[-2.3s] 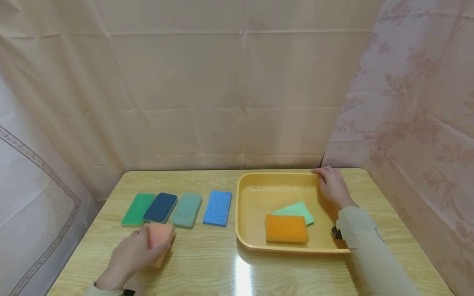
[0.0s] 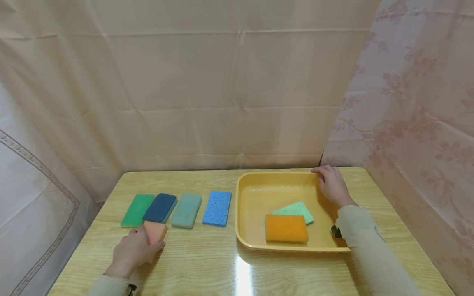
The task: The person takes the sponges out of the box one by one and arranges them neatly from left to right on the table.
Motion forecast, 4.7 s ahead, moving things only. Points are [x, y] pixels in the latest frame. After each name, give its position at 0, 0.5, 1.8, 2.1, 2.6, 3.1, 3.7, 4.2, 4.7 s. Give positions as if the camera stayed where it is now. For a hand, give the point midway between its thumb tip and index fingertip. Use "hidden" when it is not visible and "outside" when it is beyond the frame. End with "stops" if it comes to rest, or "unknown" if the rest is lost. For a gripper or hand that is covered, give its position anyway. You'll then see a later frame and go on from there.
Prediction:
left hand: [155, 236] [154, 235] [168, 219] [186, 214] [211, 208] [237, 204] [270, 203] [290, 215] [296, 229]

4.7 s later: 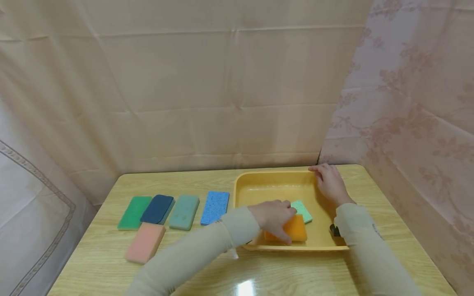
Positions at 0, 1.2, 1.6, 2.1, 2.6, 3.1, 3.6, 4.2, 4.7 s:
orange sponge: [287, 229] [287, 228] [287, 228] [287, 228] [287, 228] [287, 228] [288, 229] [291, 223] [292, 214]
left hand: [294, 229] [290, 232] [289, 233] [289, 232] [288, 232] [288, 233] [289, 233] [292, 229] [294, 218]

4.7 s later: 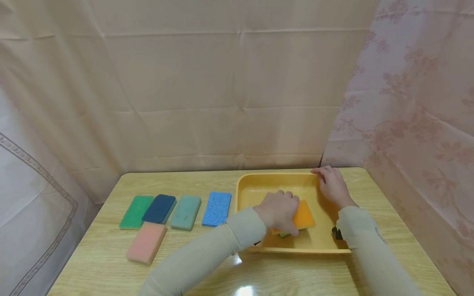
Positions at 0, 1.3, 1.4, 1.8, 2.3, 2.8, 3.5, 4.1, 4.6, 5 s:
orange sponge: [294, 216] [273, 197] [270, 197] [248, 198] [217, 206] [186, 222] [169, 239] [169, 246] [172, 246] [173, 244]
left hand: [296, 220] [277, 200] [275, 199] [251, 198] [224, 206] [194, 217] [178, 235] [177, 241] stops

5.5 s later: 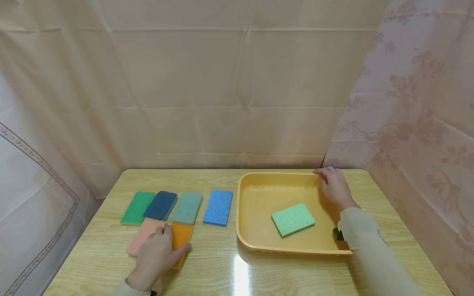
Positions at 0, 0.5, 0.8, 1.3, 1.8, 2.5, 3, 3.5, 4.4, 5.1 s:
left hand: [180, 238] [180, 239] [181, 236] [191, 221] [216, 200] [259, 188] [280, 190] [295, 197] [298, 213] [297, 223]

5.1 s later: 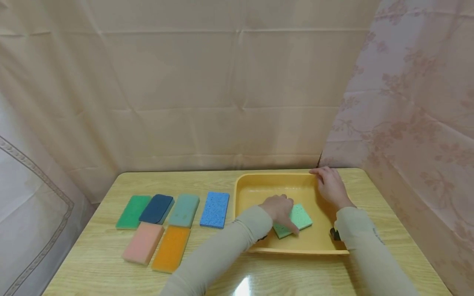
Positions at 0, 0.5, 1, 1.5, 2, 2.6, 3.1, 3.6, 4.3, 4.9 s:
light green porous sponge: [293, 220] [292, 219] [291, 218] [291, 218] [292, 218] [291, 217] [290, 219] [290, 214] [286, 195] [276, 187]
left hand: [294, 223] [293, 223] [291, 225] [292, 225] [292, 225] [292, 225] [290, 225] [292, 218] [289, 197] [277, 185]

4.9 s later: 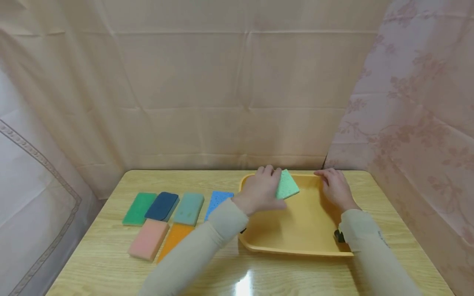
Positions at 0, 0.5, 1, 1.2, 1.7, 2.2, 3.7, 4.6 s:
light green porous sponge: [281, 187] [265, 183] [242, 187] [234, 188] [220, 199] [209, 214] [213, 245] [213, 245]
left hand: [282, 186] [265, 181] [243, 184] [235, 186] [222, 197] [212, 209] [217, 242] [218, 242]

